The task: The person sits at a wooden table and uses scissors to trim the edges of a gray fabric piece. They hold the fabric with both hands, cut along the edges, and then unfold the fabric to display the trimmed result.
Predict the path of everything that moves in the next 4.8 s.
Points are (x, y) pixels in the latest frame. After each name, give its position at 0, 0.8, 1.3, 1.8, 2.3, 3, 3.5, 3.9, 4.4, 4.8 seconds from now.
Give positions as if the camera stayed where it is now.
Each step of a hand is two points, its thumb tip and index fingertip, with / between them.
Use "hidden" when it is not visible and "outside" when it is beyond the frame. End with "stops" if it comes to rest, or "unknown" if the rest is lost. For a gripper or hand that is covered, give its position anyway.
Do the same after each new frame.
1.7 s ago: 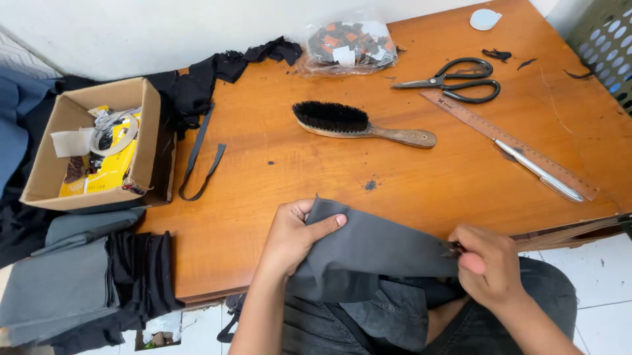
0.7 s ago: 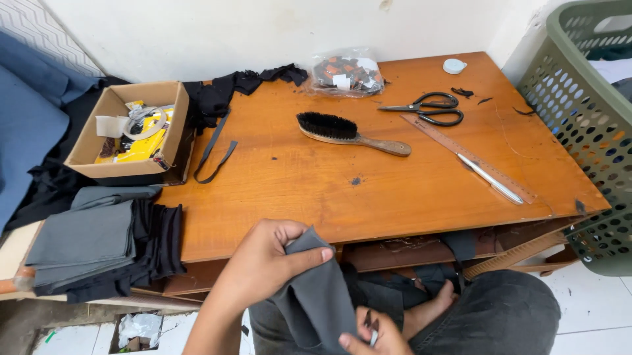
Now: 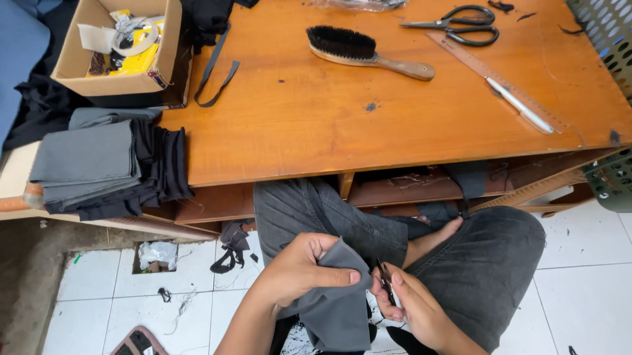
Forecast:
left hand: (360, 276)/(358, 274) (360, 261)/(358, 267) (362, 260)/(355, 268) (362, 259)/(356, 267) (360, 259)/(357, 266) (359, 260)/(347, 270) (360, 263)/(339, 272) (360, 262)/(345, 272) stops
right hand: (393, 272)/(374, 293) (384, 271)/(383, 310) (383, 269)/(390, 309) (384, 269)/(392, 307) (385, 270)/(381, 308) (383, 272)/(389, 312) (382, 272)/(392, 312) stops

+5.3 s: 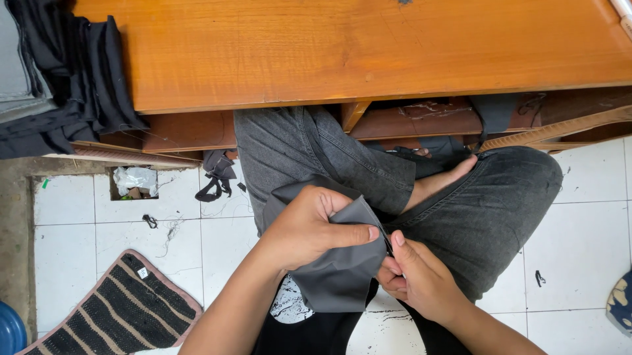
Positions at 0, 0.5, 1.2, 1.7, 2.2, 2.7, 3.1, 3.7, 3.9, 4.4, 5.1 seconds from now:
left hand: (379, 232)/(358, 243) (378, 234)/(360, 244) (381, 237)/(356, 247) (382, 239)/(372, 247) (383, 242)/(360, 248) (382, 243)/(359, 252) (382, 246)/(367, 252) (383, 249)/(360, 254) (384, 246)/(360, 248) (376, 230)/(359, 239) (380, 231)/(369, 244)

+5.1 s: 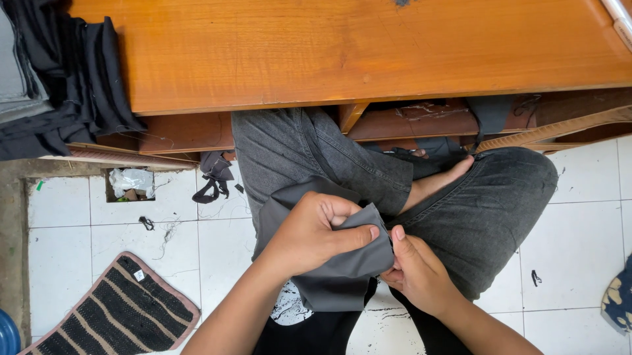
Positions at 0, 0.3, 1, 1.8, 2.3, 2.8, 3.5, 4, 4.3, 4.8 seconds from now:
left hand: (379, 232)/(368, 244) (378, 230)/(355, 247) (375, 228)/(347, 246) (379, 233)/(358, 248) (379, 233)/(355, 248) (381, 232)/(361, 247) (382, 234)/(362, 249) (383, 235)/(356, 250) (385, 236)/(346, 248) (386, 237)/(347, 248)

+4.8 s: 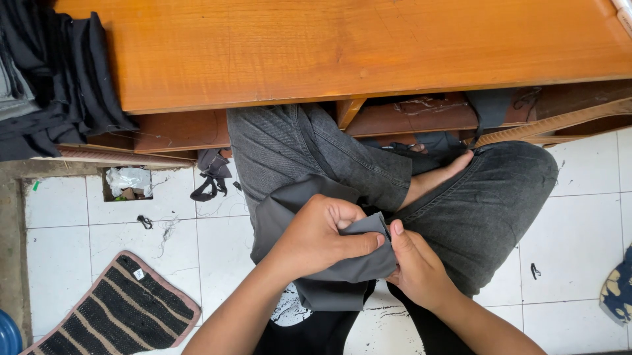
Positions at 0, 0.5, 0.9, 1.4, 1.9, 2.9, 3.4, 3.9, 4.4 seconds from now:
small black thread snips: hidden hidden hidden hidden hidden (389, 229) (387, 228) (404, 224) (435, 226)
left hand: (384, 236)/(345, 248) (380, 226)/(359, 244) (382, 226)/(360, 246) (383, 226)/(361, 246) (383, 226)/(360, 244) (382, 229)/(354, 245) (380, 229)/(358, 246) (383, 224)/(366, 243) (382, 234)/(373, 248)
right hand: (394, 221)/(401, 260) (395, 219)/(399, 264) (395, 217)/(401, 258) (395, 217)/(398, 262) (394, 218)/(399, 260) (397, 218)/(403, 257) (396, 219)/(399, 261) (419, 208)/(403, 247) (411, 219)/(410, 239)

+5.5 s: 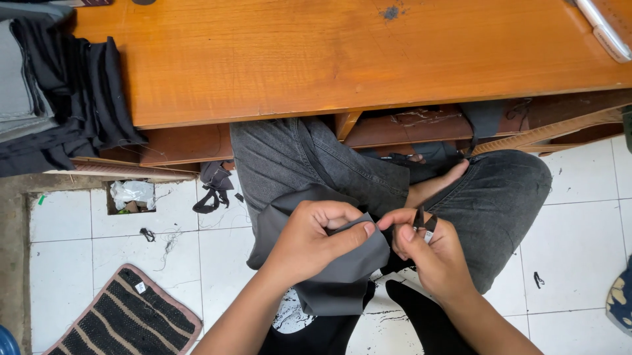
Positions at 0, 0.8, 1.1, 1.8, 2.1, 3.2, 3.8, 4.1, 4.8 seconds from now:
left hand: (373, 226)/(363, 242) (365, 243)/(341, 206) (366, 243)/(347, 201) (367, 249)/(356, 200) (369, 251)/(360, 205) (368, 249)/(358, 199) (368, 247)/(359, 198) (367, 246)/(359, 198) (369, 253)/(364, 200)
right hand: (403, 228)/(379, 226) (380, 236)/(375, 242) (376, 242)/(373, 241) (376, 239)/(374, 242) (390, 222)/(385, 224) (375, 246)/(374, 243) (378, 243)/(379, 246) (382, 235)/(375, 238) (389, 219)/(380, 222)

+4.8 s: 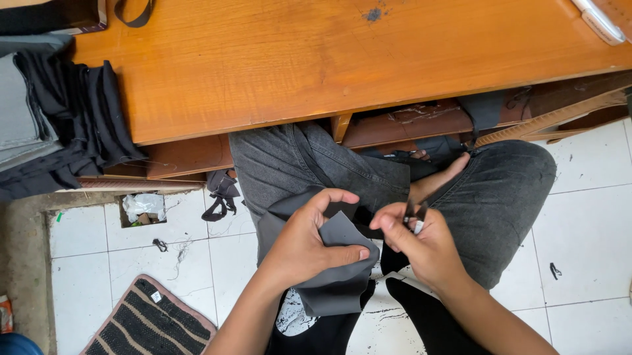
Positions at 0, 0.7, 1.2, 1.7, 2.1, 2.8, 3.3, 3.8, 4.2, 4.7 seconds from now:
small black thread snips: (415, 218) (416, 210) (409, 219) (372, 239) (376, 250) stops
left hand: (363, 252)/(356, 200) (371, 259)/(366, 200) (360, 246)/(361, 230) (361, 249)/(349, 216) (359, 247)/(346, 213) (353, 243)/(342, 211) (352, 242)/(342, 209) stops
right hand: (383, 218)/(374, 221) (372, 213)/(370, 209) (429, 200)/(380, 222) (379, 229)/(387, 266) (380, 237)/(389, 275) (377, 240)/(394, 272) stops

